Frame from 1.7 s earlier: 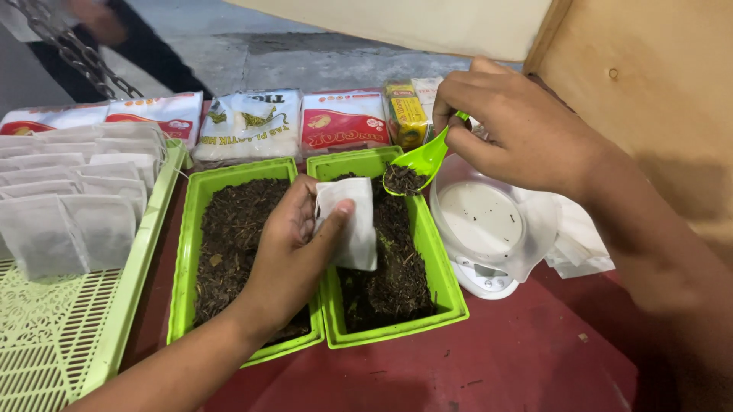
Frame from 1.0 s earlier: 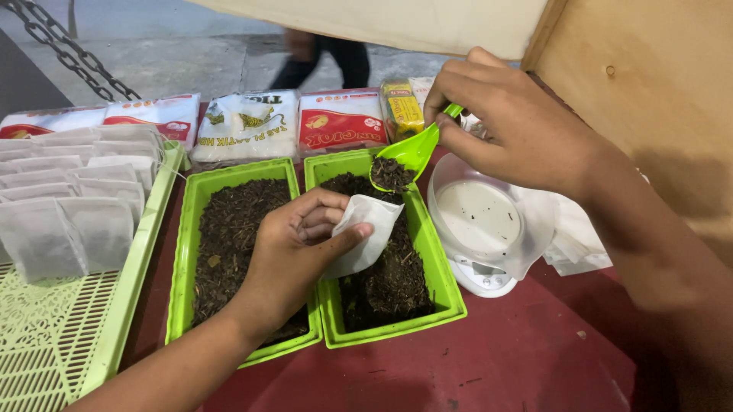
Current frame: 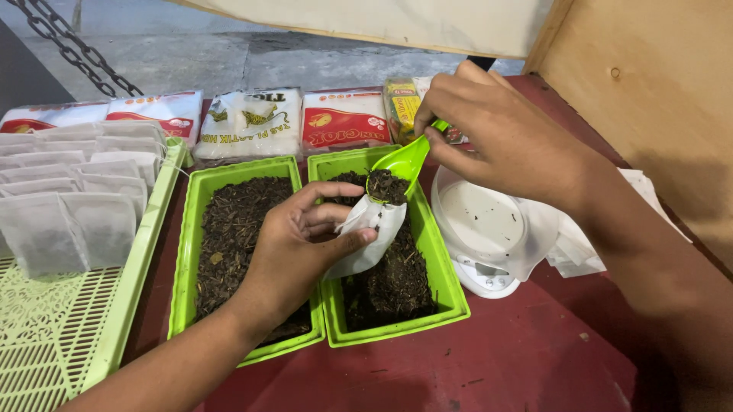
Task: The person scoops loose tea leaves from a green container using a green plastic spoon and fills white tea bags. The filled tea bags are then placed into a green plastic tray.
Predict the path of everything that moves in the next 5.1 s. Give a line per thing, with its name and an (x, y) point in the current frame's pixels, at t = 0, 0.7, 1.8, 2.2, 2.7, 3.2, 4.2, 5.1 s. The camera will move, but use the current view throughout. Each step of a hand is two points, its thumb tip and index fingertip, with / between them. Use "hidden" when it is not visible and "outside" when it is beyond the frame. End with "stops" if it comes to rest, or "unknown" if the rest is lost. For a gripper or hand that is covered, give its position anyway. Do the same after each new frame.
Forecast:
green plastic spoon: (408, 161) (418, 159) (398, 165) (387, 156) (367, 159) (370, 159) (406, 275) (406, 275)
white tea bag: (366, 235) (364, 240) (362, 237) (362, 219) (360, 209) (356, 214) (365, 240) (410, 230)
left hand: (375, 237)/(362, 195) (374, 234)/(353, 193) (364, 218)/(356, 183) (362, 221)/(335, 161) (355, 214)/(323, 157) (347, 205)/(333, 172) (356, 220)/(342, 168) (379, 236)/(375, 240)
right hand: (425, 135)/(427, 137) (437, 130)/(435, 131) (413, 143)/(406, 139) (405, 133)/(408, 127) (398, 137)/(386, 145) (408, 129)/(394, 138) (406, 272)/(400, 193) (444, 230)/(455, 232)

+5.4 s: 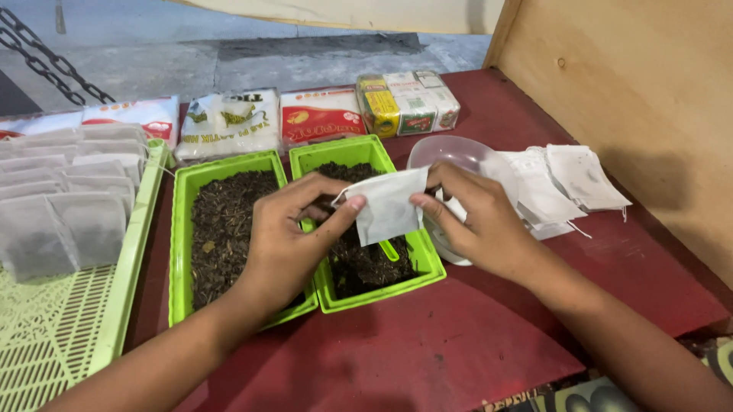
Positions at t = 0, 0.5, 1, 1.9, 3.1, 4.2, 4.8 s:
white tea bag: (387, 206) (467, 155) (459, 172) (458, 185) (448, 179) (448, 179) (456, 185)
left hand: (359, 202)/(358, 194) (455, 164)/(457, 135) (453, 174)/(460, 147) (455, 194)/(449, 186) (384, 239)/(395, 216) (442, 186)/(442, 167) (438, 176)/(436, 157)
right hand: (415, 196)/(423, 197) (494, 133)/(505, 145) (487, 165)/(485, 131) (489, 171)/(489, 164) (478, 171)/(466, 164) (495, 164)/(471, 166) (496, 171)/(494, 194)

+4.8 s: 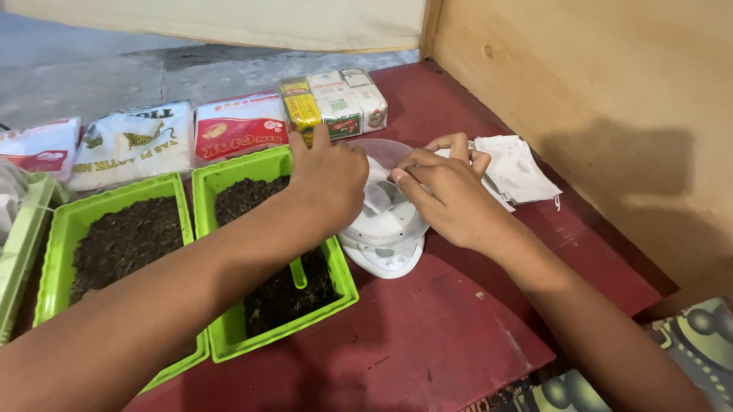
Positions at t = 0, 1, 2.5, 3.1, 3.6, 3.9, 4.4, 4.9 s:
white tea bag: (379, 189) outside outside outside outside outside hidden hidden
left hand: (352, 184)/(352, 162) outside outside outside outside outside (321, 211)/(365, 171) (412, 262)/(397, 230)
right hand: (400, 175)/(407, 198) outside outside outside (105, 259)/(128, 238) (308, 210)/(316, 196) (498, 159)/(502, 146) (508, 155)/(496, 148)

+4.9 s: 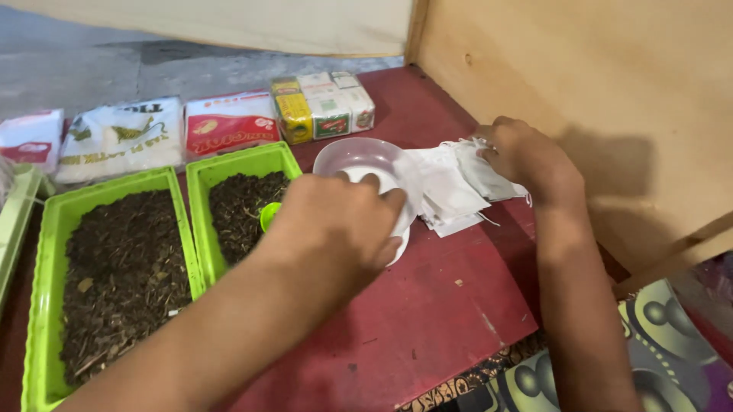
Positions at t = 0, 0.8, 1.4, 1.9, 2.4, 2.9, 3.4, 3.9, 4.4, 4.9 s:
green plastic spoon: (270, 216) (270, 216) (270, 216) (270, 216) (270, 216) (270, 216) (270, 219) (265, 174) (259, 180) (251, 186)
white tea bag: (493, 172) (395, 126) (350, 198) (337, 204) (296, 220) (198, 200) (184, 202) (201, 240) (141, 239) (135, 246)
left hand: (400, 240)/(387, 212) (375, 201)/(356, 117) (315, 172)/(307, 177) (332, 186)/(319, 176) (316, 205)/(304, 186) (201, 225)/(192, 195) (194, 226)/(178, 205) (189, 222)/(183, 225) (113, 213)/(132, 196) (118, 219)/(135, 200)
right hand: (485, 151)/(474, 145) (410, 120)/(420, 122) (365, 180)/(374, 162) (344, 207)/(367, 204) (337, 203)/(337, 185) (278, 237)/(294, 224) (303, 209)/(268, 189) (290, 163)/(279, 167) (267, 160)/(250, 159) (264, 158)/(270, 160)

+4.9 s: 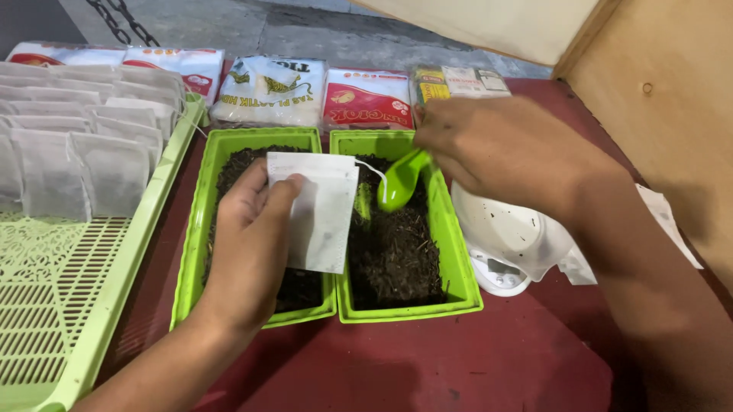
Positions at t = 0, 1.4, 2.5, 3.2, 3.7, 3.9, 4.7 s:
green plastic spoon: (404, 176) (436, 179) (434, 183) (411, 156) (411, 134) (411, 139) (458, 125)
white tea bag: (312, 212) (370, 244) (375, 284) (385, 229) (376, 194) (377, 195) (368, 199)
left hand: (298, 179)/(313, 164) (361, 221)/(350, 226) (390, 263)/(368, 228) (378, 238)/(352, 181) (360, 205)/(342, 168) (352, 200)/(346, 168) (341, 189)/(332, 192)
right hand: (436, 153)/(435, 156) (447, 153)/(440, 158) (443, 148)/(433, 157) (435, 139)/(413, 131) (436, 119)/(416, 113) (437, 121)/(417, 119) (488, 90)/(492, 108)

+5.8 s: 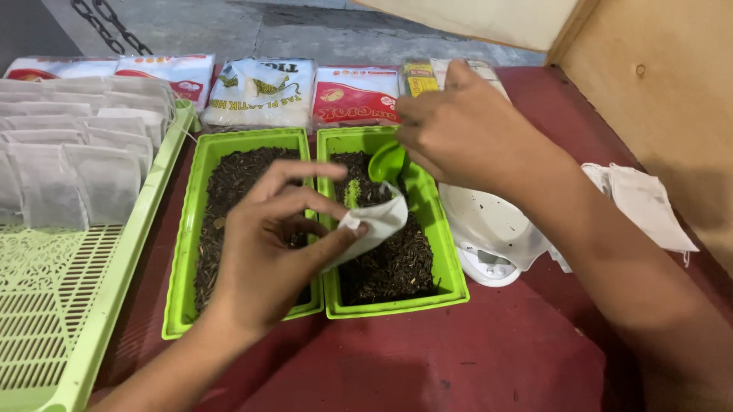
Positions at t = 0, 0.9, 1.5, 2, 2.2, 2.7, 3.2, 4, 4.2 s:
green plastic spoon: (389, 160) (380, 222) (395, 212) (431, 157) (438, 145) (420, 148) (409, 159) (397, 149) (387, 142)
white tea bag: (369, 229) (304, 203) (320, 209) (352, 230) (364, 256) (354, 241) (359, 257) (361, 219) (361, 208)
left hand: (357, 227)/(353, 220) (276, 177)/(288, 170) (306, 189)/(330, 193) (332, 204)/(341, 231) (363, 232)/(355, 245) (340, 209)/(342, 239) (351, 217)/(343, 252) (353, 210)/(373, 201) (353, 215)/(370, 182)
right hand: (405, 138)/(431, 146) (402, 209)/(386, 198) (407, 189)/(411, 189) (454, 125)/(448, 130) (462, 111)/(459, 119) (452, 115)/(453, 127) (433, 128)/(432, 136) (425, 127)/(415, 125) (411, 122)/(411, 108)

